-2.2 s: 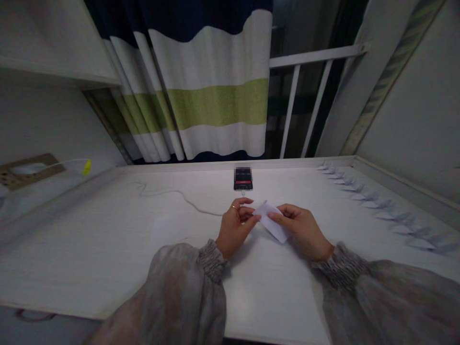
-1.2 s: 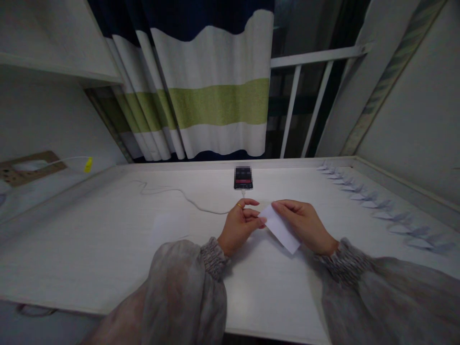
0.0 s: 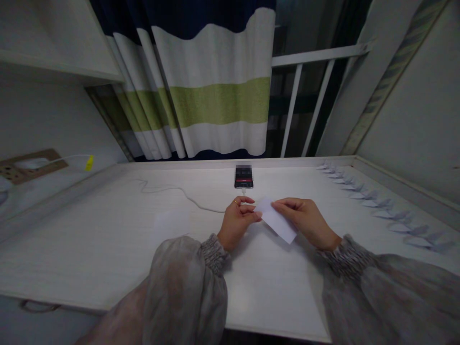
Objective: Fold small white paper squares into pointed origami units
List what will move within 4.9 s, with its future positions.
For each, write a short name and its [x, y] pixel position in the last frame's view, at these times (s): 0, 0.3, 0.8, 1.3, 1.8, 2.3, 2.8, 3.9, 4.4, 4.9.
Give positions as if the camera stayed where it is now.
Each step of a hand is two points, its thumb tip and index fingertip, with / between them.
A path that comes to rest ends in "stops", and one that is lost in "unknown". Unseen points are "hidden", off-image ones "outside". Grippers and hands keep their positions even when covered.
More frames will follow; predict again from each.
white origami paper: [276, 220] [276, 222] [273, 233] [269, 225] [270, 225] [269, 229] [267, 224] [266, 228] [272, 225] [286, 213]
left hand: [265, 214]/[252, 203] [265, 215]/[257, 206] [265, 211]/[261, 214] [259, 207]/[256, 210] [261, 208]/[257, 211] [266, 215]/[261, 217] [260, 211]/[258, 213] [265, 216]/[263, 216] [262, 215]/[262, 216] [255, 205]/[253, 207]
right hand: [272, 204]/[269, 209] [271, 206]/[269, 212] [264, 215]/[261, 221] [265, 213]/[268, 223] [266, 213]/[272, 224] [265, 215]/[267, 227] [268, 213]/[269, 223] [268, 215]/[266, 223] [273, 212]/[274, 219] [286, 202]/[286, 208]

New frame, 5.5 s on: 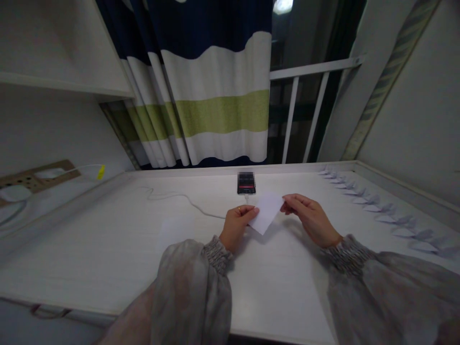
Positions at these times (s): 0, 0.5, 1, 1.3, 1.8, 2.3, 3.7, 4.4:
white origami paper: [265, 212] [271, 218] [271, 220] [270, 221] [265, 226] [266, 219] [272, 220] [273, 221]
left hand: [261, 210]/[259, 212] [265, 213]/[264, 221] [265, 213]/[265, 221] [263, 214]/[262, 222] [261, 210]/[262, 219] [268, 221]/[263, 207] [267, 217]/[262, 217] [267, 218]/[262, 219]
right hand: [283, 199]/[280, 206] [266, 215]/[262, 216] [270, 212]/[267, 217] [267, 216]/[263, 216] [275, 223]/[257, 217] [276, 218]/[260, 206] [275, 211]/[270, 213] [275, 212]/[272, 216]

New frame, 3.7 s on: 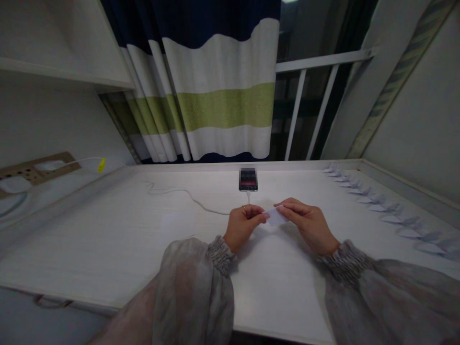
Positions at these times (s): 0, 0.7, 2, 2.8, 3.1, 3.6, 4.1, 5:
white origami paper: [276, 218] [277, 219] [275, 225] [251, 215] [263, 225] [268, 230] [252, 215] [263, 211]
left hand: [271, 215]/[265, 215] [270, 215]/[265, 216] [273, 218]/[267, 221] [250, 204]/[246, 206] [261, 212]/[256, 214] [266, 215]/[260, 216] [247, 205]/[242, 207] [260, 203]/[261, 209]
right hand: [279, 209]/[274, 211] [280, 210]/[276, 214] [274, 214]/[273, 224] [282, 212]/[281, 219] [272, 213]/[268, 217] [268, 217]/[271, 226] [283, 207]/[282, 213] [261, 222]/[261, 204]

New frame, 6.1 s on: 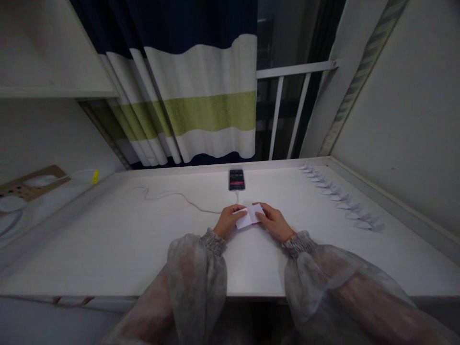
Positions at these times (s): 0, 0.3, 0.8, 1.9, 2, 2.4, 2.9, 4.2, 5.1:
white origami paper: [249, 216] [250, 220] [249, 224] stops
right hand: [256, 214]/[251, 207] [256, 215]/[252, 209] [256, 217]/[248, 216] [260, 221]/[249, 220] [258, 221]/[249, 220] [252, 216]/[252, 220] [253, 215]/[252, 218] [253, 217]/[253, 223] [253, 215]/[252, 219]

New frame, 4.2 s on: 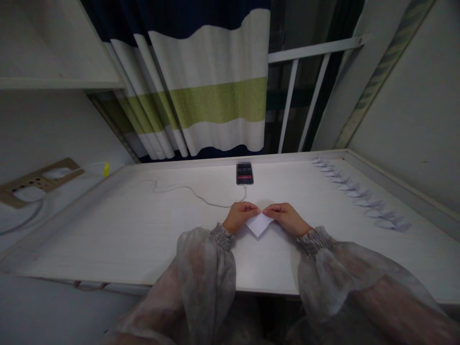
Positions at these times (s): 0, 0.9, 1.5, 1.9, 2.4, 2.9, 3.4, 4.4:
right hand: [262, 213]/[263, 218] [263, 211]/[262, 214] [263, 211]/[262, 214] [264, 209]/[263, 209] [266, 207]/[264, 208] [267, 204]/[269, 213] [268, 204]/[273, 214] [278, 195]/[280, 202]

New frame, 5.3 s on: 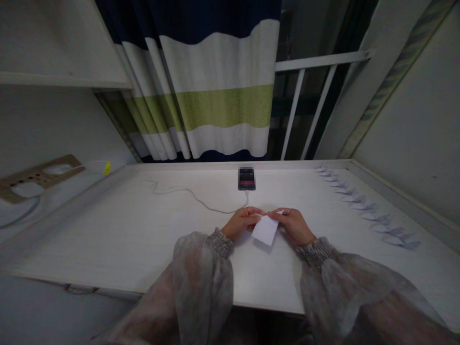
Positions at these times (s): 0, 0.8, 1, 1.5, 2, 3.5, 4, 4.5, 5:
white origami paper: [265, 229] [263, 213] [263, 215] [270, 211] [265, 220] [265, 225] stops
left hand: [265, 219]/[265, 217] [261, 210]/[256, 215] [261, 211]/[256, 215] [259, 208]/[258, 204] [264, 215]/[262, 217] [264, 213]/[262, 216] [266, 217]/[263, 219] stops
right hand: [267, 214]/[268, 218] [279, 212]/[269, 203] [273, 222]/[260, 212] [271, 213]/[267, 218] [269, 212]/[265, 209] [274, 219]/[264, 219] [265, 217]/[262, 222] stops

